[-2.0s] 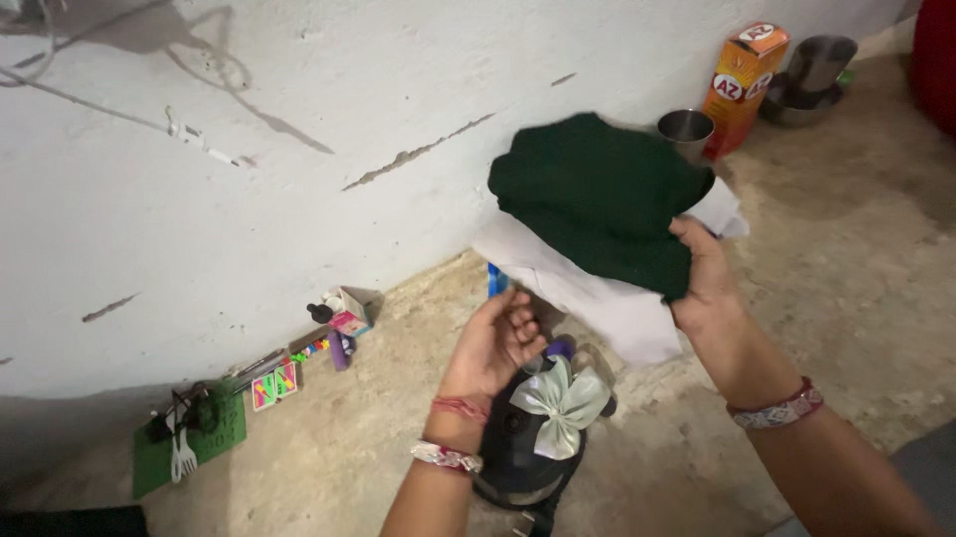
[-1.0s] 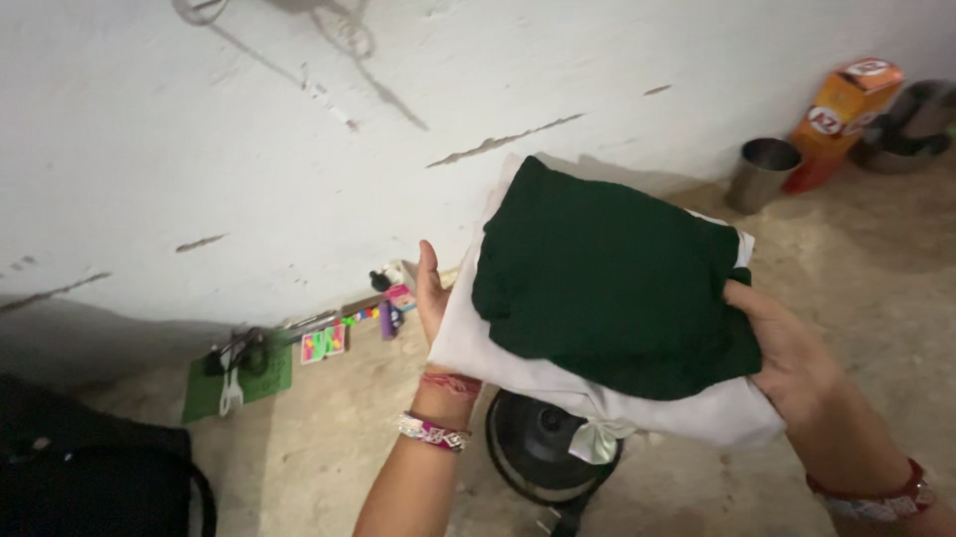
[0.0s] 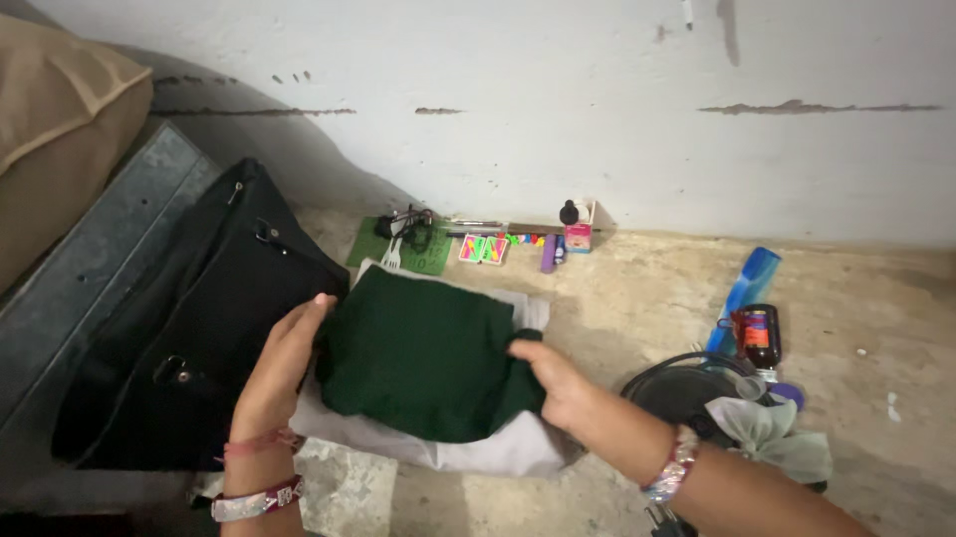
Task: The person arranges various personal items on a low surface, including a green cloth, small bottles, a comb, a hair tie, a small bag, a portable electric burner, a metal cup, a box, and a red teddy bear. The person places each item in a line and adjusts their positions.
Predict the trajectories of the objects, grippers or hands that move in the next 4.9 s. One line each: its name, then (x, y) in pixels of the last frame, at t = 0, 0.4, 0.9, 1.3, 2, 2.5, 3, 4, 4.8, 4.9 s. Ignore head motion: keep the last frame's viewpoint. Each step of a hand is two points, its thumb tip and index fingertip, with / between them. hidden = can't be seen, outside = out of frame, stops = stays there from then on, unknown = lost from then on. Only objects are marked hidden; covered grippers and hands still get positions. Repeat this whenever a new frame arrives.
stack of folded green and white clothes: (426, 365) (435, 374) (442, 374) (449, 366) (435, 364) stops
dark medicine bottle with orange label: (759, 337) (759, 337) (759, 337) (759, 337) (757, 317) (662, 289) (638, 282) (619, 222) (612, 223) (610, 222)
left hand: (318, 305)/(334, 304) (426, 306)/(398, 289) (424, 306)/(403, 291) (429, 304)/(407, 290) (625, 289)/(624, 265) (636, 323)/(662, 269) (654, 308)/(662, 271) (626, 288)/(612, 277) (620, 293)/(619, 285) (622, 294)/(618, 288)
right hand: (507, 346)/(491, 347) (500, 355)/(493, 353) (527, 349)/(514, 353) (608, 315)/(602, 304) (750, 330)/(795, 300) (664, 301)/(684, 267) (674, 277)/(676, 259) (618, 248)/(631, 238) (613, 251)/(637, 241) (608, 251)/(630, 237)

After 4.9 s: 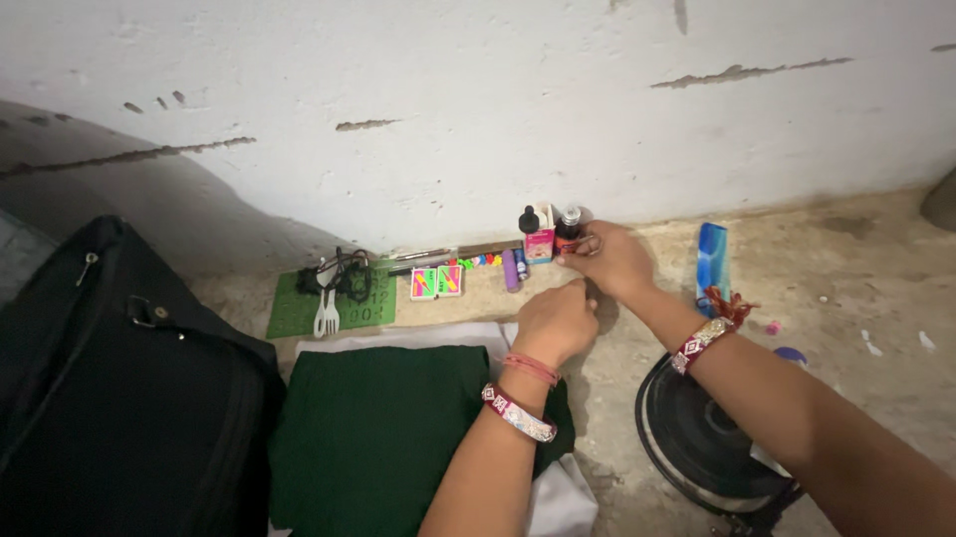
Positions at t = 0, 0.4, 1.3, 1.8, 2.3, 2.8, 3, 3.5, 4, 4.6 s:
red thread band: (727, 306) (727, 306) (705, 268) (621, 292) (616, 280) (613, 267) (616, 276) (619, 297) (629, 278) (624, 284)
left hand: (591, 305)/(582, 299) (589, 311)/(579, 305) (621, 302)/(612, 283) (613, 291)/(624, 289) (602, 275)/(609, 275) (602, 271)/(606, 269) (604, 279)/(611, 276) (612, 292)/(618, 306) (614, 295)/(617, 300) (618, 300)/(621, 300)
right hand: (559, 263)/(576, 245) (577, 264)/(580, 243) (702, 286)/(693, 260) (627, 294)/(626, 281) (618, 313)/(599, 279) (628, 293)/(617, 278) (628, 293)/(621, 279) (625, 301)/(611, 287) (656, 276)/(640, 260) (631, 296)/(622, 281)

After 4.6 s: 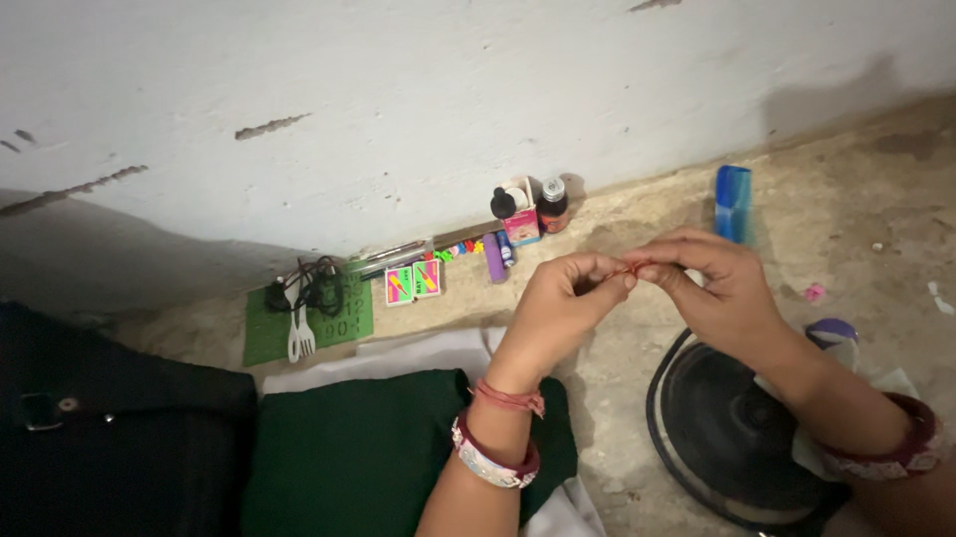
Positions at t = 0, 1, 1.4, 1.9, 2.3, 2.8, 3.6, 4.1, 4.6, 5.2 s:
red thread band: (633, 267) (623, 265) (630, 262) (635, 249) (539, 257) (454, 253) (466, 254) stops
blue comb: (732, 206) (732, 206) (732, 206) (732, 206) (732, 206) (732, 206) (730, 239) (765, 229) (690, 199) (639, 251)
left hand: (630, 279)/(635, 276) (629, 274)/(627, 247) (628, 270)/(629, 258) (634, 256)/(629, 249) (358, 235)/(401, 218) (309, 275)/(338, 251) (392, 214)/(437, 243) (530, 219)/(549, 240) (580, 244)/(577, 230) (627, 274)/(614, 283)
right hand: (646, 270)/(633, 253) (650, 261)/(644, 260) (649, 263)/(645, 264) (658, 251)/(654, 233) (571, 251)/(561, 234) (491, 259)/(469, 242) (703, 237)/(729, 205) (745, 225)/(769, 242) (694, 225)/(676, 211) (654, 274)/(636, 264)

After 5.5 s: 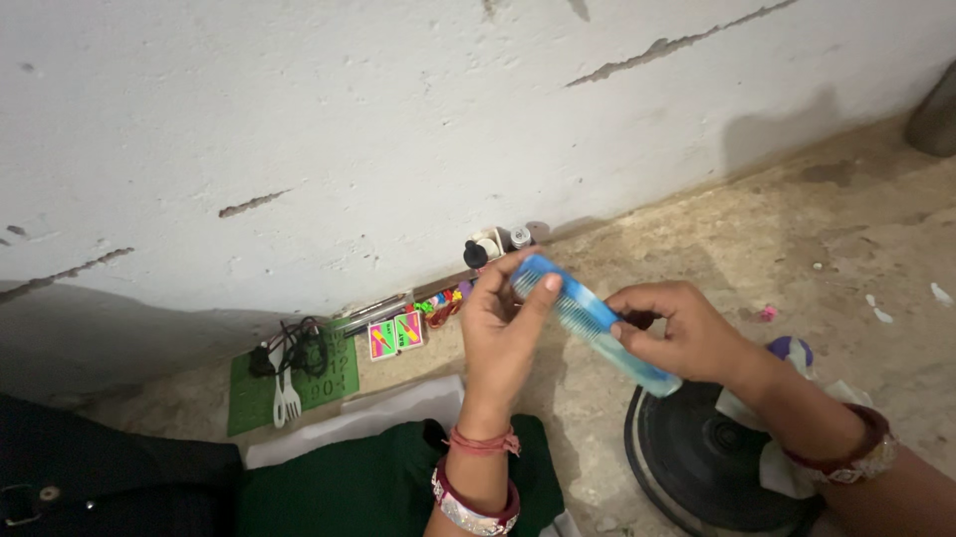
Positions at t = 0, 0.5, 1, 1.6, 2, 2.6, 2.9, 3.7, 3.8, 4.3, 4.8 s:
blue comb: (593, 322) (543, 284) (625, 212) (634, 235) (631, 233) (622, 236) stops
left hand: (548, 279)/(540, 261) (470, 264)/(479, 273) (583, 338)/(593, 336) (567, 332)/(577, 316) (575, 329)/(573, 315) (568, 332)/(568, 317) (566, 331)/(564, 314) (571, 332)/(566, 316) (572, 333)/(567, 316) (572, 335)/(566, 317) (582, 340)/(574, 320)
right hand: (618, 334)/(599, 321) (622, 304)/(609, 318) (711, 209)/(704, 232) (691, 215)/(692, 228) (682, 224)/(691, 198) (678, 234)/(704, 206) (677, 237)/(706, 211) (673, 238)/(699, 200) (674, 238)/(700, 199) (678, 233)/(701, 194) (646, 328)/(637, 319)

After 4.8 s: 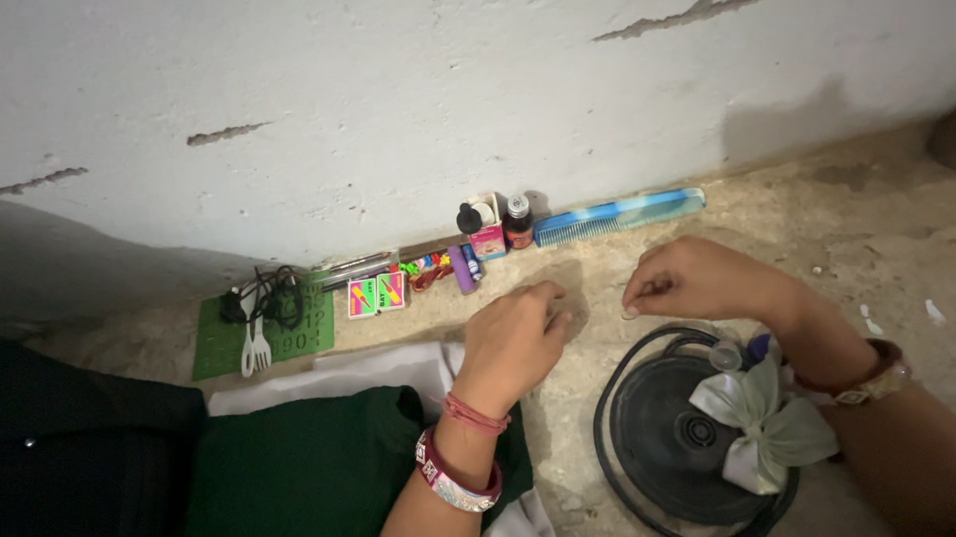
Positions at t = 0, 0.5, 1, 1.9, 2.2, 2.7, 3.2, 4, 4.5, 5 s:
small silver ring: (629, 312) (674, 282) (678, 292) (509, 257) (500, 262) stops
small silver ring: (676, 296) (676, 296) (680, 297) (511, 259) (501, 265) stops
clear plastic measuring cap: (724, 355) (724, 355) (724, 355) (724, 355) (724, 355) (724, 355) (724, 355) (724, 355) (724, 355) (714, 329)
left hand: (565, 318)/(559, 297) (564, 316)/(561, 294) (566, 316)/(562, 296) (560, 342)/(547, 339) (568, 336)/(558, 319) (562, 339)/(553, 331) (565, 340)/(553, 331) (576, 337)/(562, 328) (581, 335)/(561, 330) (600, 335)/(580, 333)
right hand: (632, 312)/(623, 302) (676, 284)/(676, 274) (680, 297)/(672, 288) (518, 252)/(517, 253) (512, 248)/(515, 248) (527, 259)/(521, 259) (527, 259)/(520, 257) (573, 257)/(562, 251) (725, 323)/(731, 313) (707, 338)/(714, 318)

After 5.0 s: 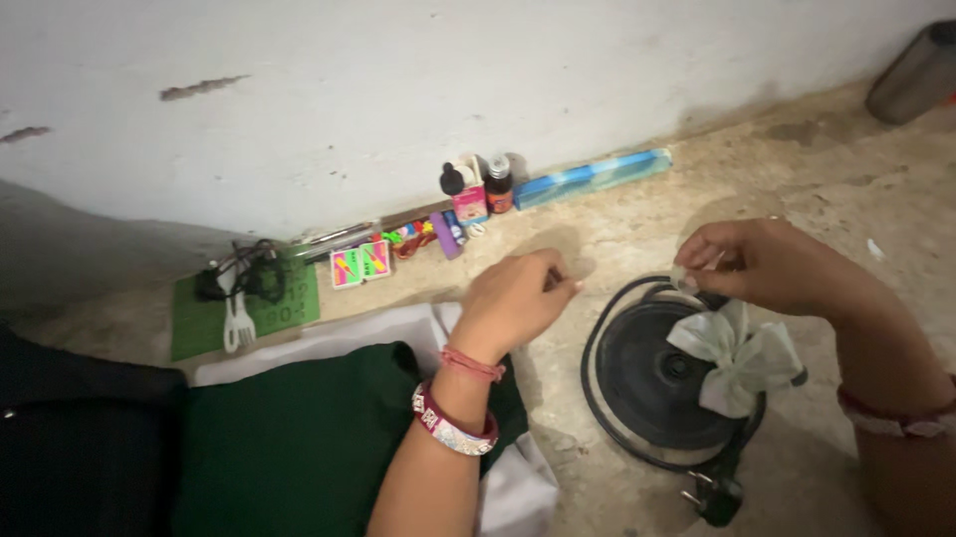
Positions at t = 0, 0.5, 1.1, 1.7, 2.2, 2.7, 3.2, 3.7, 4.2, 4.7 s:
clear plastic measuring cap: (683, 277) (595, 258) (561, 218) (497, 151) (496, 153) (496, 162) stops
purple round cap: (733, 286) (733, 286) (733, 286) (733, 286) (733, 286) (733, 286) (733, 286) (738, 287) (710, 237) (542, 189)
left hand: (578, 286)/(559, 287) (592, 260)/(586, 269) (577, 308)/(557, 295) (576, 317)/(547, 305) (576, 316)/(544, 302) (578, 308)/(552, 298) (587, 297)/(566, 286) (588, 297)/(565, 283) (586, 298)/(564, 283) (580, 294)/(562, 276)
right hand: (677, 286)/(683, 269) (595, 276)/(589, 234) (556, 236)/(548, 209) (504, 166)/(494, 133) (505, 171)/(494, 140) (537, 182)/(531, 145) (707, 243)/(714, 205) (723, 297)/(749, 258) (705, 249)/(718, 219) (547, 205)/(539, 164)

